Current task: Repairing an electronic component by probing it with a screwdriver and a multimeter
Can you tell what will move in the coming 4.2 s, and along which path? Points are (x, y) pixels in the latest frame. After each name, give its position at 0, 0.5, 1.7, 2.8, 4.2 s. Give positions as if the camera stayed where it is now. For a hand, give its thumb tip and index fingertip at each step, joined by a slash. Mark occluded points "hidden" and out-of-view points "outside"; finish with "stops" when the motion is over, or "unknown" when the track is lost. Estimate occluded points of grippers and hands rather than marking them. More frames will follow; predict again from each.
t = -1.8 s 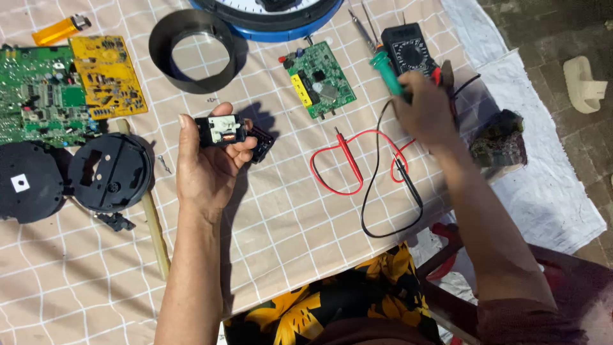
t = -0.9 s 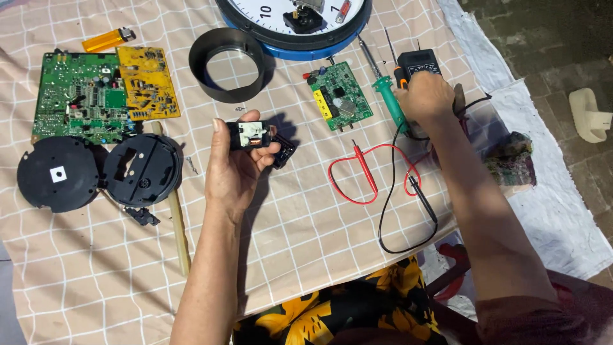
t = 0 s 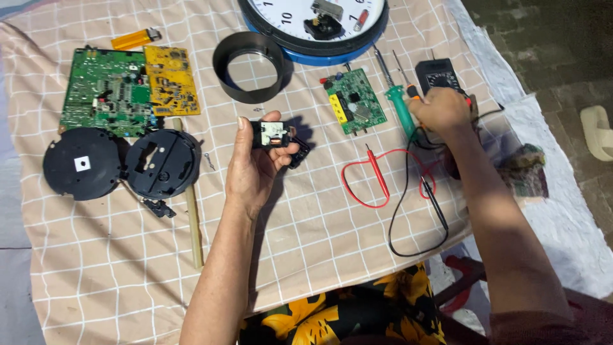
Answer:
small black clock movement with white insert and copper coil: (270, 134) (270, 136) (276, 137) (281, 141) (283, 142)
orange and black screwdriver: (413, 93) (408, 46) (369, 80) (359, 82) (355, 78)
left hand: (239, 122)/(278, 115) (238, 124)/(278, 114) (248, 132)/(278, 116) (249, 134)/(286, 121) (251, 133)/(291, 123)
right hand: (415, 102)/(424, 104) (451, 51)/(438, 32) (397, 73)/(395, 85) (383, 79)/(381, 82) (380, 76)/(382, 81)

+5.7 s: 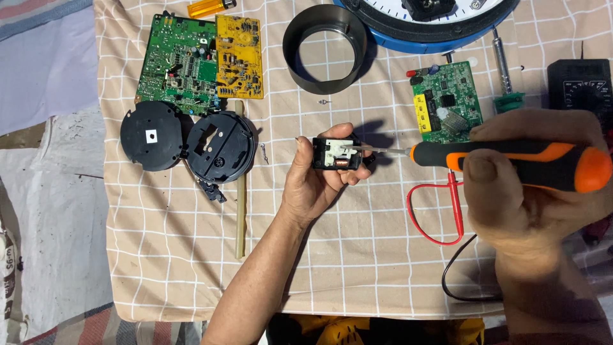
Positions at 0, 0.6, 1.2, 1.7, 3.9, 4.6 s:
orange and black screwdriver: (455, 156) (453, 159) (445, 168) (455, 160) (476, 133) (420, 88)
left hand: (301, 141)/(350, 128) (309, 141)/(358, 133) (303, 139)/(348, 126) (300, 140)/(352, 130) (304, 140)/(359, 138) (309, 139)/(361, 139)
right hand: (480, 144)/(489, 132) (479, 148)/(491, 134) (467, 157)/(486, 145) (486, 148)/(490, 138) (511, 114)/(511, 115) (396, 93)/(434, 120)

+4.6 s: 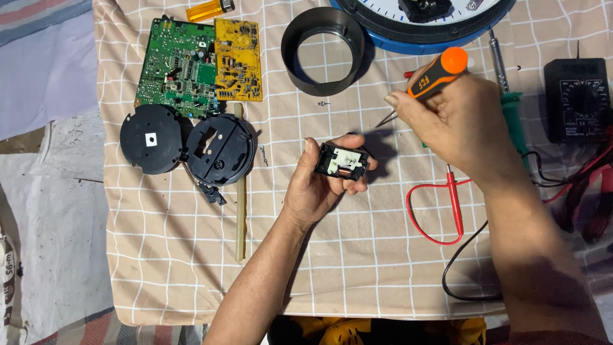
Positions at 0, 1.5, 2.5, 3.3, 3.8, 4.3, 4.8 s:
orange and black screwdriver: (420, 88) (450, 166) (443, 150) (451, 135) (448, 136) (454, 134) (471, 149)
right hand: (396, 94)/(434, 120) (406, 162)/(431, 180) (408, 157)/(426, 154) (424, 145)/(468, 105) (432, 147)/(471, 106) (439, 134)/(494, 95) (458, 150)/(514, 126)

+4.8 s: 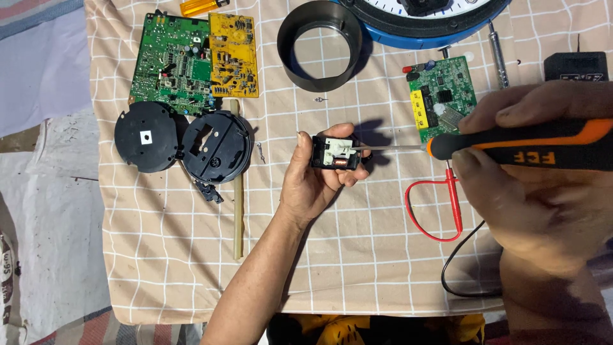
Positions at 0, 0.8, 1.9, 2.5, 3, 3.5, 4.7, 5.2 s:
small black clock movement with white insert and copper coil: (335, 153) (338, 143) (316, 142) (329, 156) (328, 156) (328, 155) (325, 152) (324, 152)
orange and black screwdriver: (469, 146) (490, 177) (434, 196) (492, 188) (450, 176) (439, 172) (433, 173) (447, 164)
left hand: (302, 136)/(350, 129) (318, 138)/(341, 118) (283, 130)/(325, 116) (296, 135)/(349, 139) (297, 135)/(346, 139) (295, 135)/(344, 139) (293, 132)/(341, 135) (291, 132)/(341, 134)
right hand: (457, 146)/(513, 122) (440, 164)/(467, 152) (398, 224)/(403, 170) (607, 208)/(593, 235) (480, 189)/(481, 155) (453, 179)/(470, 146) (436, 194)/(455, 144) (458, 181)/(482, 145)

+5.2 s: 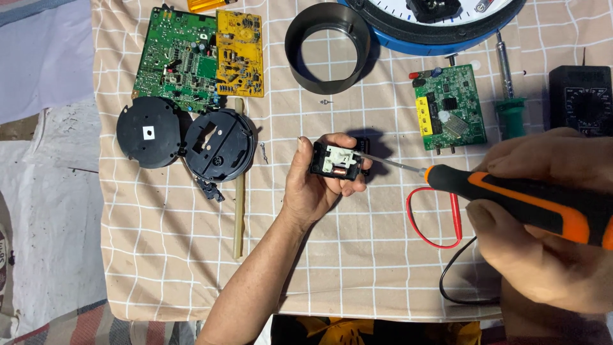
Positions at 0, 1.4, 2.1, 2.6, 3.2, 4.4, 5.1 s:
orange and black screwdriver: (467, 184) (456, 173) (456, 160) (462, 158) (462, 152) (461, 151) (460, 148)
right hand: (478, 202)/(506, 167) (465, 203)/(507, 146) (470, 197)/(570, 116) (494, 188)/(588, 120) (491, 163)/(548, 120) (495, 169)/(598, 123) (499, 173)/(593, 107)

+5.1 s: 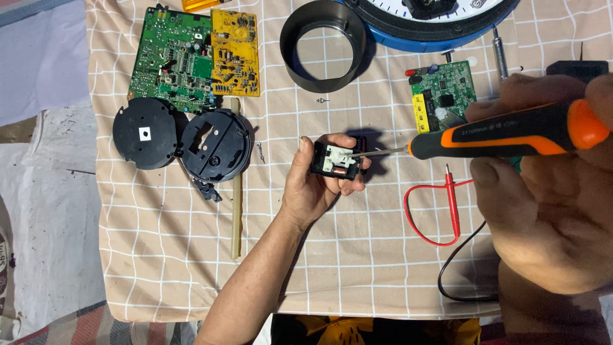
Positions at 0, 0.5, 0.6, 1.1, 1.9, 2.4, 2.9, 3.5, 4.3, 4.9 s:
small black clock movement with white insert and copper coil: (335, 161) (303, 143) (284, 139) (295, 137) (302, 137) (306, 140) (316, 147) stops
orange and black screwdriver: (450, 142) (482, 143) (458, 140) (396, 124) (394, 125) (454, 159) (430, 154) (422, 154) (433, 152) (428, 150)
left hand: (305, 140)/(352, 144) (265, 130)/(314, 125) (245, 130)/(292, 119) (258, 125)/(304, 118) (269, 124)/(311, 117) (272, 126)/(317, 122) (284, 128)/(330, 127) (290, 130)/(336, 129) stops
right hand: (490, 166)/(579, 98) (516, 151)/(540, 100) (476, 141)/(492, 113) (400, 134)/(431, 84) (404, 129)/(430, 83) (505, 173)/(520, 125) (463, 161)/(548, 130) (456, 164)/(538, 131) (468, 157)/(549, 122) (459, 161)/(534, 128)

